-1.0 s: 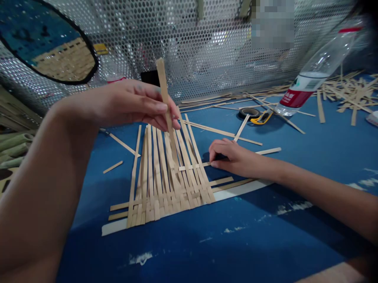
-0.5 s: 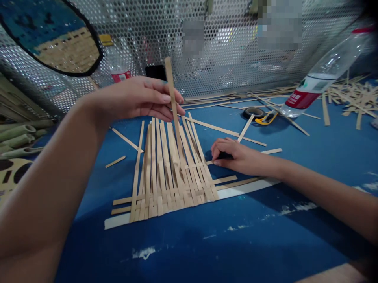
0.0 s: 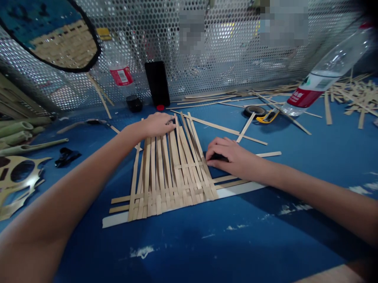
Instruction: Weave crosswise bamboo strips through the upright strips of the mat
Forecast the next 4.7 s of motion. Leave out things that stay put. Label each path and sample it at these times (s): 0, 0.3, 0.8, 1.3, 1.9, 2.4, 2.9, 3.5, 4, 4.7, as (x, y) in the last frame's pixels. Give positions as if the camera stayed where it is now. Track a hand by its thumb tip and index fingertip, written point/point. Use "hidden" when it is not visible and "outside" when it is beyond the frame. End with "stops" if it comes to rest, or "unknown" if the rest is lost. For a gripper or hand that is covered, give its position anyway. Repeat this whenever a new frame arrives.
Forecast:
long thin bamboo weaving strip: (224, 160) (224, 160) (221, 158) (217, 161) (217, 162) (217, 162) (219, 160) (219, 160) (221, 159) (218, 161)
right hand: (208, 162)/(209, 163) (216, 160)/(218, 161) (186, 163)/(185, 163) (182, 170)/(185, 170) (181, 172)/(185, 169) (181, 170)/(185, 169) (183, 169)/(185, 168) (174, 166)/(179, 168) (221, 158)/(219, 156) (219, 158)/(221, 162)

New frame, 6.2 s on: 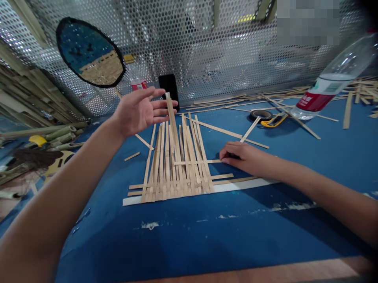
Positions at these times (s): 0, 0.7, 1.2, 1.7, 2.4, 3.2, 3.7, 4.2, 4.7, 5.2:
left hand: (154, 91)/(170, 93) (169, 143)/(170, 145) (172, 161)/(178, 161) (167, 152)/(168, 143) (168, 161)/(169, 151) (170, 154)/(175, 143) (178, 129)/(174, 124) unknown

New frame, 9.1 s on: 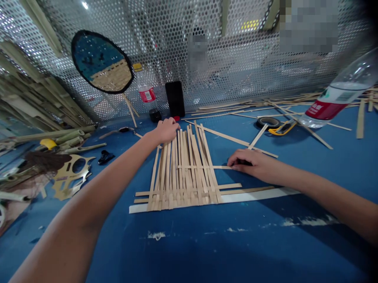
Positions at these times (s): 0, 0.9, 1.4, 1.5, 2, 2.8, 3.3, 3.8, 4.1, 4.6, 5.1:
left hand: (181, 132)/(178, 126) (181, 125)/(179, 120) (182, 115)/(179, 117) (182, 120)/(177, 120) (182, 126)/(178, 122) (183, 146)/(187, 151) (175, 164)/(181, 166) (174, 164)/(182, 161) (172, 158)/(175, 158) (175, 138)/(173, 131) (175, 136)/(173, 129)
right hand: (230, 166)/(228, 167) (232, 165)/(229, 167) (232, 165)/(229, 167) (232, 166)/(229, 168) (233, 165)/(229, 167) (232, 165)/(229, 168) (236, 166)/(237, 167) (229, 163)/(230, 164) (229, 162)/(227, 164) stops

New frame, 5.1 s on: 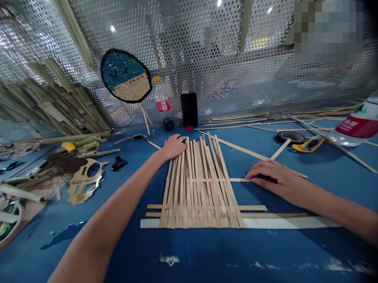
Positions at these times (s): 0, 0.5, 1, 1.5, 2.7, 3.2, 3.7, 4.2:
left hand: (188, 145)/(186, 138) (185, 126)/(183, 124) (188, 131)/(189, 134) (191, 158)/(187, 161) (191, 155)/(188, 157) (188, 144)/(186, 139) (179, 108)/(187, 115) (193, 154)/(192, 149)

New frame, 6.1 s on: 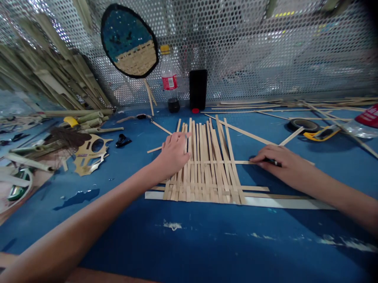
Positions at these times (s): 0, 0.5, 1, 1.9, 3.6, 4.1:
left hand: (188, 152)/(189, 136) (187, 157)/(185, 156) (188, 160)/(189, 144) unknown

